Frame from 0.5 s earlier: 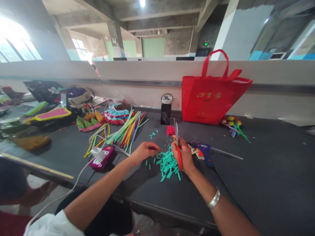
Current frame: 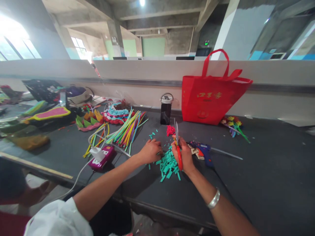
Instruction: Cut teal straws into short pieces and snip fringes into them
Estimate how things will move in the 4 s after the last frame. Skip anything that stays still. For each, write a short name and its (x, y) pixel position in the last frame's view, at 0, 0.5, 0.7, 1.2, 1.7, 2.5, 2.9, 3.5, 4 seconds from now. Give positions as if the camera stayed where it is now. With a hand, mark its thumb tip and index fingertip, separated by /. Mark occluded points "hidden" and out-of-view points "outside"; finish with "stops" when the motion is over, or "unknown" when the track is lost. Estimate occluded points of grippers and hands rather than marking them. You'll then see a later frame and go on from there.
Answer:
left hand: (159, 157)/(161, 157) (158, 154)/(159, 151) (158, 152)/(162, 150) (154, 137)/(155, 135) (156, 156)/(156, 157) (162, 156)/(161, 153) (162, 151)/(160, 145) (151, 132)/(151, 130) (158, 154)/(159, 154)

